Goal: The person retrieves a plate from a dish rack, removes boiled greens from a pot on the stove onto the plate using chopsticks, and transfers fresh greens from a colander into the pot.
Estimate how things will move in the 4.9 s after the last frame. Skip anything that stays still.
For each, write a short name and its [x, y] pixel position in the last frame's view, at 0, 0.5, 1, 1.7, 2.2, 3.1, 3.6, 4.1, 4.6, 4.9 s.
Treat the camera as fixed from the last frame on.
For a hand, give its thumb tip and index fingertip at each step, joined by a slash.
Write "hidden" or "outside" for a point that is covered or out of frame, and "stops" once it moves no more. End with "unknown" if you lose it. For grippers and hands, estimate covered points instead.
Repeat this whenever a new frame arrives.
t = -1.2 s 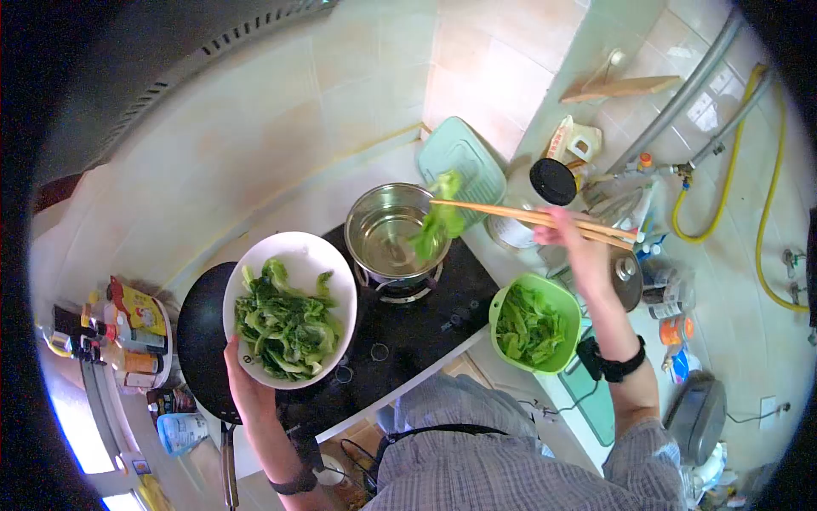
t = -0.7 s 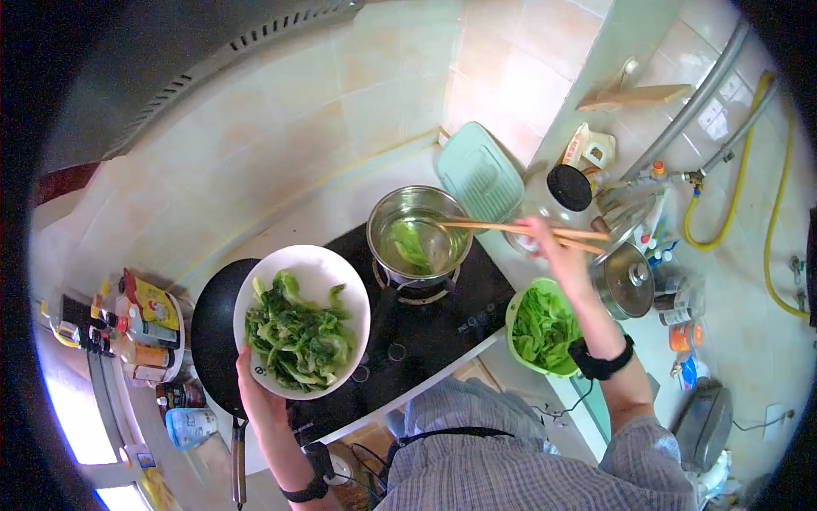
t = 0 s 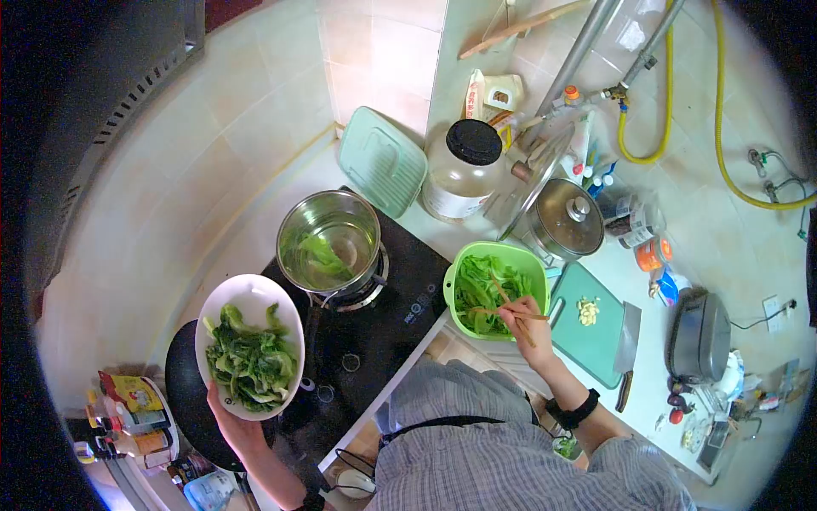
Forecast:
white plate of cooked greens: [250, 346] hidden hidden [261, 342] [254, 359] [251, 358] [266, 353] [282, 337] stops
pair of wooden chopsticks: [511, 313] [511, 308] [565, 295] [585, 296] [446, 220] [374, 245] [549, 294] [540, 331] [549, 331] [535, 334]
bunch of fresh lettuce leaves: [490, 286] [487, 289] [502, 285] [504, 274] [347, 217] [324, 259] [333, 247] stops
right hand: [505, 313]/[506, 311] [510, 318]/[507, 311] [570, 300]/[566, 297] [592, 298]/[587, 290] [452, 223]/[442, 215] [365, 250]/[367, 246] [547, 286]/[542, 285] [534, 331]/[535, 327] [553, 327]/[555, 337] [530, 334]/[531, 330]

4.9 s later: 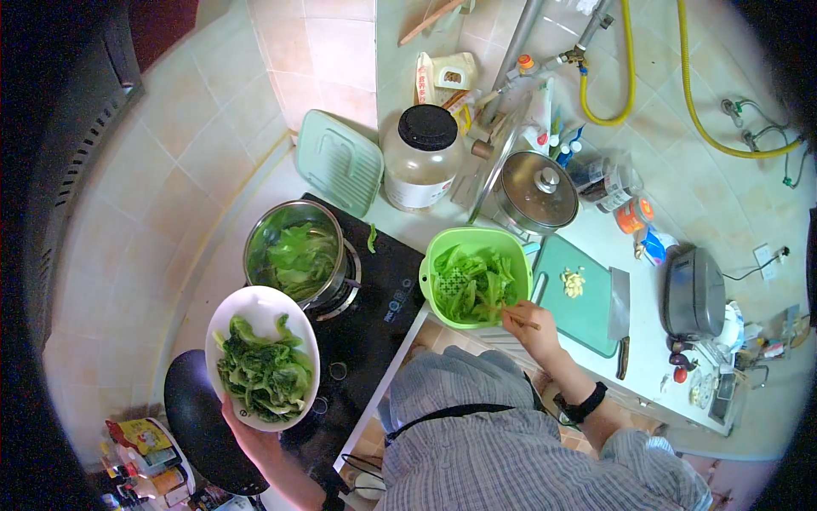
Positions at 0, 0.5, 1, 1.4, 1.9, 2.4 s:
white plate of cooked greens: [263, 358] [260, 362] [260, 359] [258, 361] [251, 379] [252, 372]
pair of wooden chopsticks: [516, 318] [532, 292] [551, 294] [563, 284] [328, 250] [471, 245]
bunch of fresh lettuce leaves: [486, 286] [484, 281] [491, 270] [485, 253] [272, 266] [276, 268]
left hand: [223, 399]/[232, 376] [222, 404]/[231, 380] [222, 403]/[230, 380] [222, 408]/[228, 385] [218, 426]/[226, 403] [218, 419]/[225, 396]
right hand: [510, 318]/[511, 314] [537, 291]/[532, 292] [560, 293]/[553, 291] [587, 281]/[574, 281] [323, 249]/[323, 249] [474, 239]/[461, 240]

